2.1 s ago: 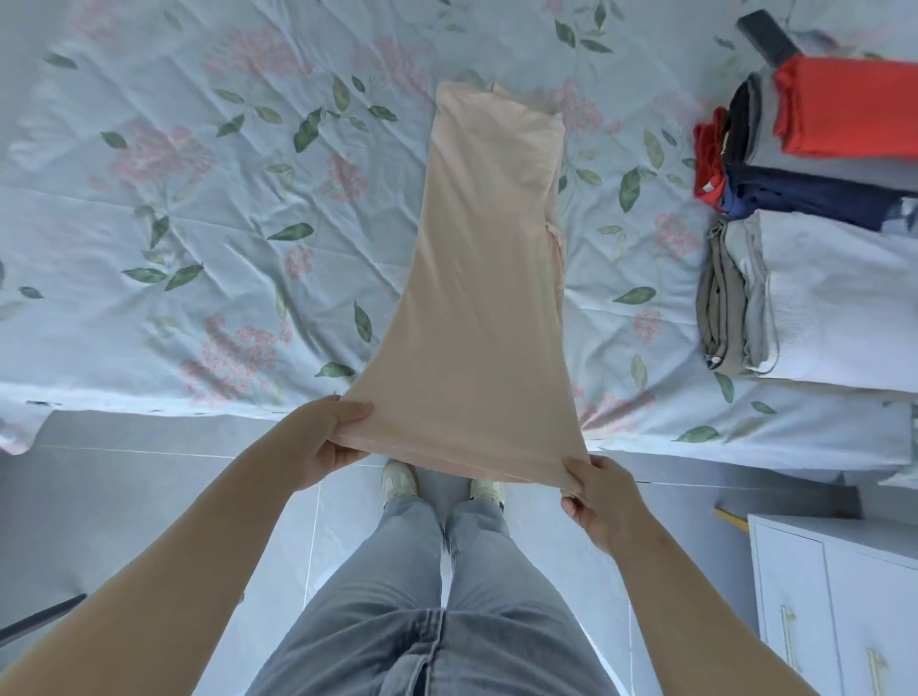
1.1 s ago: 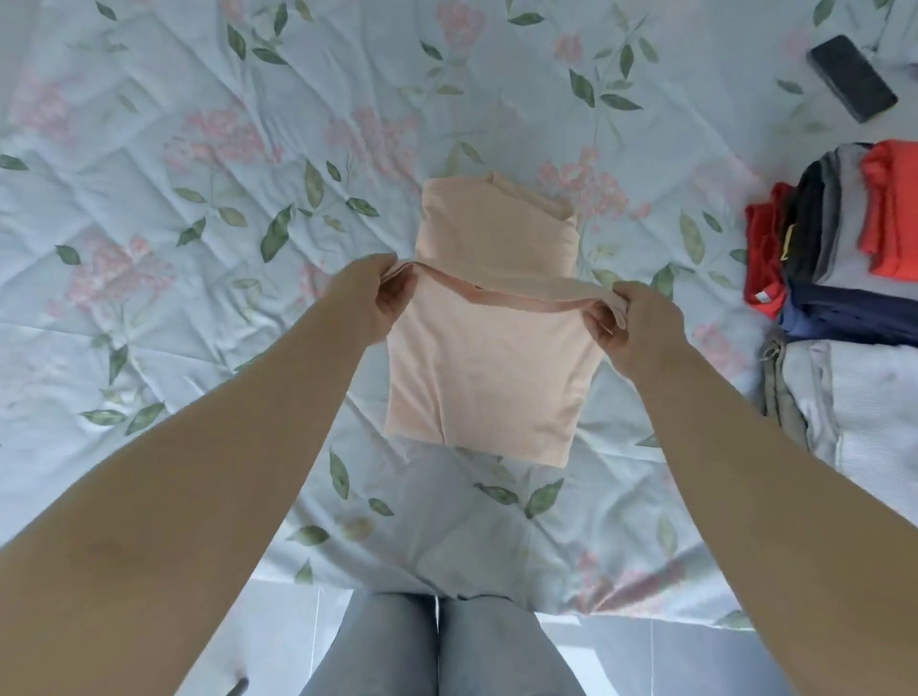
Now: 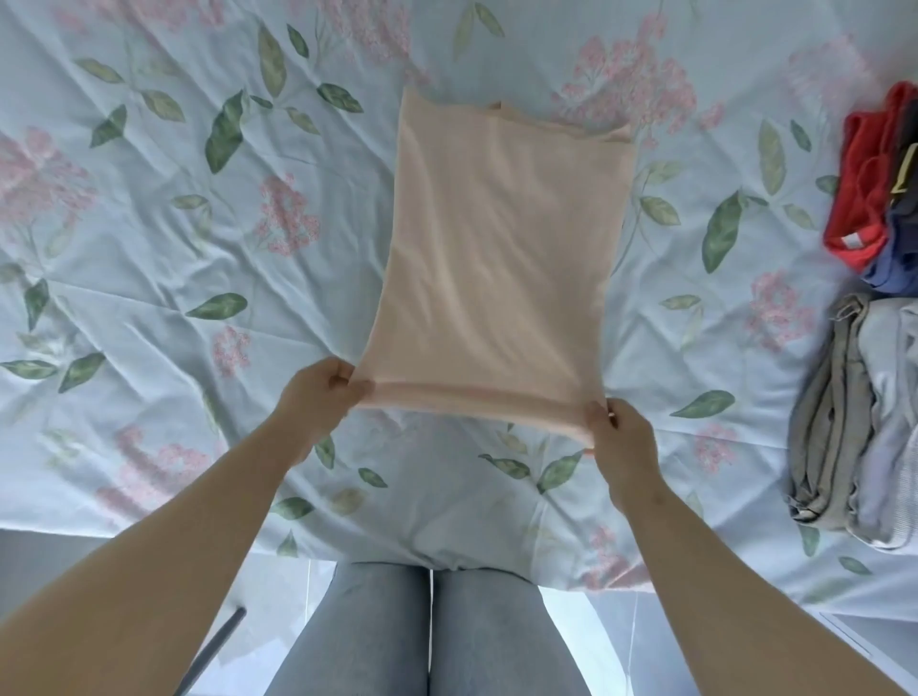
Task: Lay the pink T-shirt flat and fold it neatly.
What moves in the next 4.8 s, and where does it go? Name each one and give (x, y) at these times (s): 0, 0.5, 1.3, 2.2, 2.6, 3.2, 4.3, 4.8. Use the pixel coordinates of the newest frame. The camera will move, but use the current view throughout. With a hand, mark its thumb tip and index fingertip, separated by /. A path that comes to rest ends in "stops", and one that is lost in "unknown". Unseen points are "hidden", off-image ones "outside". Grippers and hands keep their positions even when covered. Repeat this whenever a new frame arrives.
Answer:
pink T-shirt: (502, 270) (486, 332) (485, 325) (474, 401) (483, 289) (472, 363) (499, 406) (867, 547)
left hand: (368, 380)/(363, 385) (411, 314)/(390, 317) (423, 290)/(414, 303) (374, 411)/(375, 418) (306, 255)/(318, 238) (388, 350)/(370, 354) (382, 357)/(373, 344) (737, 441)/(702, 413)
right hand: (593, 402)/(586, 414) (568, 341)/(576, 351) (542, 307)/(552, 314) (560, 415)/(563, 428) (645, 274)/(643, 251) (554, 367)/(560, 370) (625, 395)/(634, 401) outside

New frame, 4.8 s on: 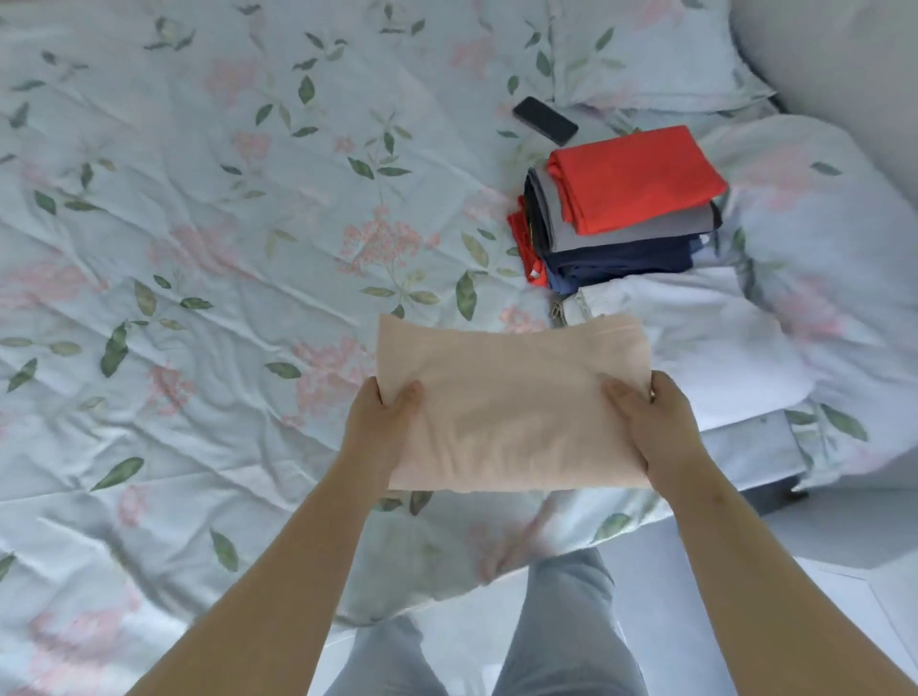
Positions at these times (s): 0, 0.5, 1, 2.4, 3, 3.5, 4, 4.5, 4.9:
pink T-shirt: (514, 408) (704, 332) (670, 358) (478, 480) outside outside outside outside outside
stack of white and khaki folded clothes: (703, 352) (703, 352) (703, 352) (541, 561) outside outside outside outside outside
left hand: (414, 377)/(405, 375) (639, 328)/(616, 333) (630, 346)/(555, 361) (427, 539)/(393, 529) outside outside unknown
right hand: (609, 377)/(615, 385) (799, 299)/(803, 292) (733, 314)/(749, 328) (542, 425)/(528, 418) outside outside outside outside outside

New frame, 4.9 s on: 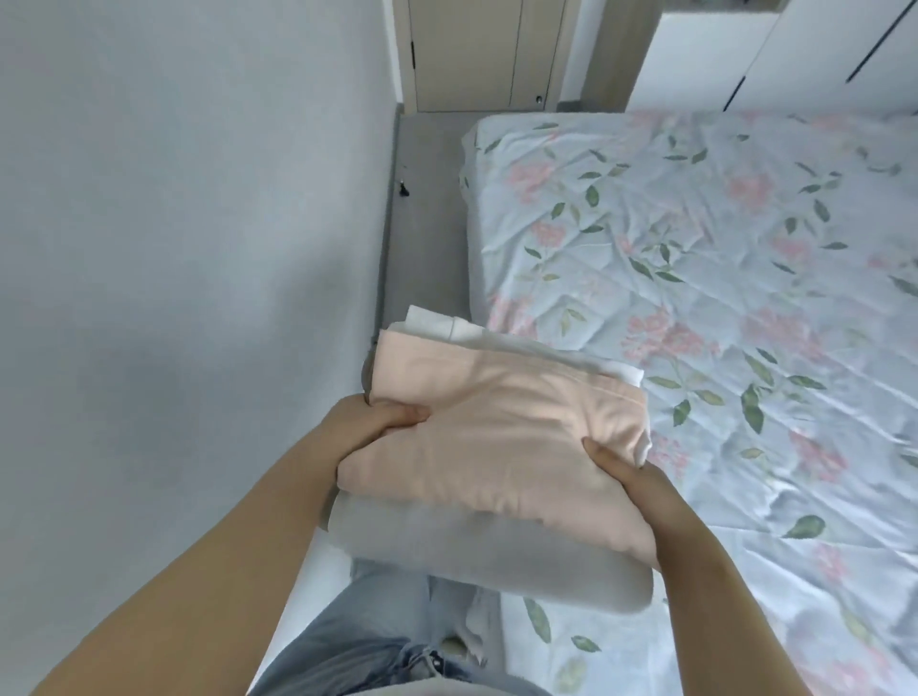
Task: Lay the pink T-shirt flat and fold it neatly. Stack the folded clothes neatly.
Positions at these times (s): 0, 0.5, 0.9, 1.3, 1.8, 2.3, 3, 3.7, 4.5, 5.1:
pink T-shirt: (502, 438) (542, 296) (581, 251) (581, 217) (577, 209) stops
stack of white and khaki folded clothes: (488, 548) (488, 374) (523, 319) (517, 256) (602, 226) stops
left hand: (436, 413)/(412, 411) (505, 231)/(487, 237) (557, 193)/(544, 196) (576, 166)/(573, 164) (593, 174)/(606, 174) (551, 215)/(570, 214) (693, 198)/(748, 163) outside outside outside

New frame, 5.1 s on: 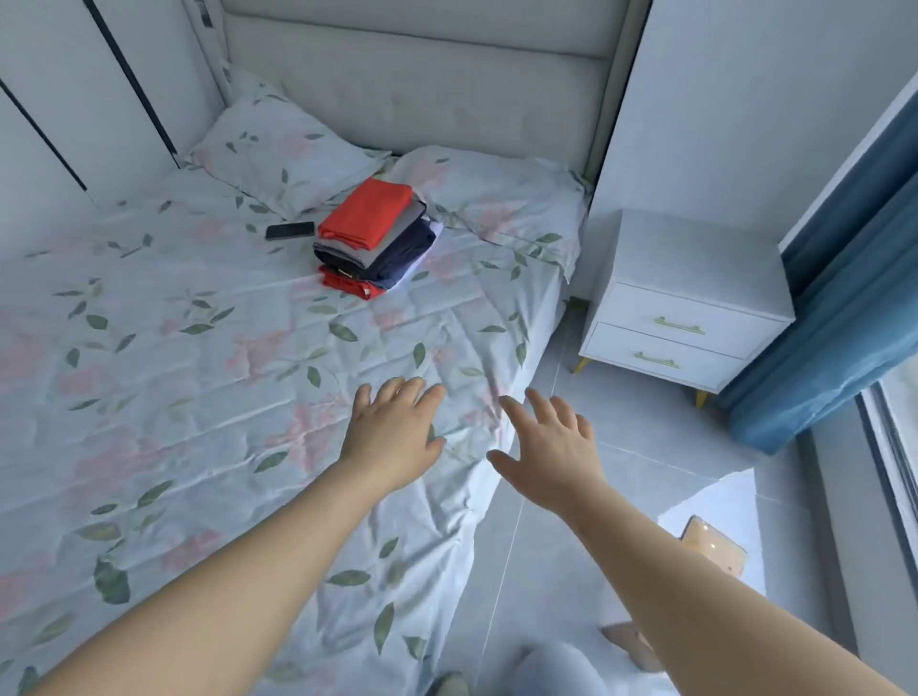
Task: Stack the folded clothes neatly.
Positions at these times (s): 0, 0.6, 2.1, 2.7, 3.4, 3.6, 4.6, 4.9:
stack of red, grey and navy folded clothes: (373, 235) (373, 235) (378, 238) (379, 242) (423, 260) (431, 273) (298, 694) outside
left hand: (444, 425)/(440, 373) (479, 263)/(462, 241) (358, 208)/(327, 243) (356, 221)/(330, 265) (394, 240)/(370, 290) (409, 253)/(379, 312) outside outside
right hand: (488, 444)/(500, 389) (517, 256)/(508, 235) (376, 203)/(385, 225) (383, 206)/(379, 217) (422, 216)/(415, 236) (427, 230)/(414, 242) (236, 586)/(214, 606) outside

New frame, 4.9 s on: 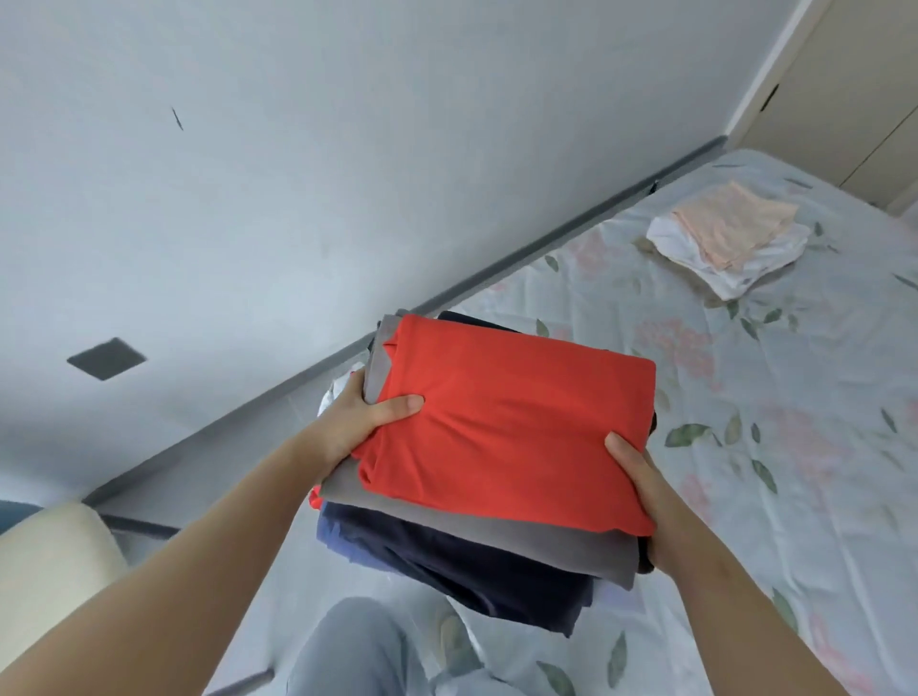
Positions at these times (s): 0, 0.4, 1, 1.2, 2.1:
stack of red, grey and navy folded clothes: (499, 452) (426, 306) (444, 282) (469, 297) (527, 311)
left hand: (426, 405)/(402, 366) (383, 240)/(394, 240) (446, 212)/(484, 231) (490, 237)/(527, 256) (577, 302)/(622, 298)
right hand: (602, 433)/(594, 413) (493, 312)/(505, 320) (466, 324)/(490, 344) (473, 340)/(490, 360) (512, 330)/(502, 392)

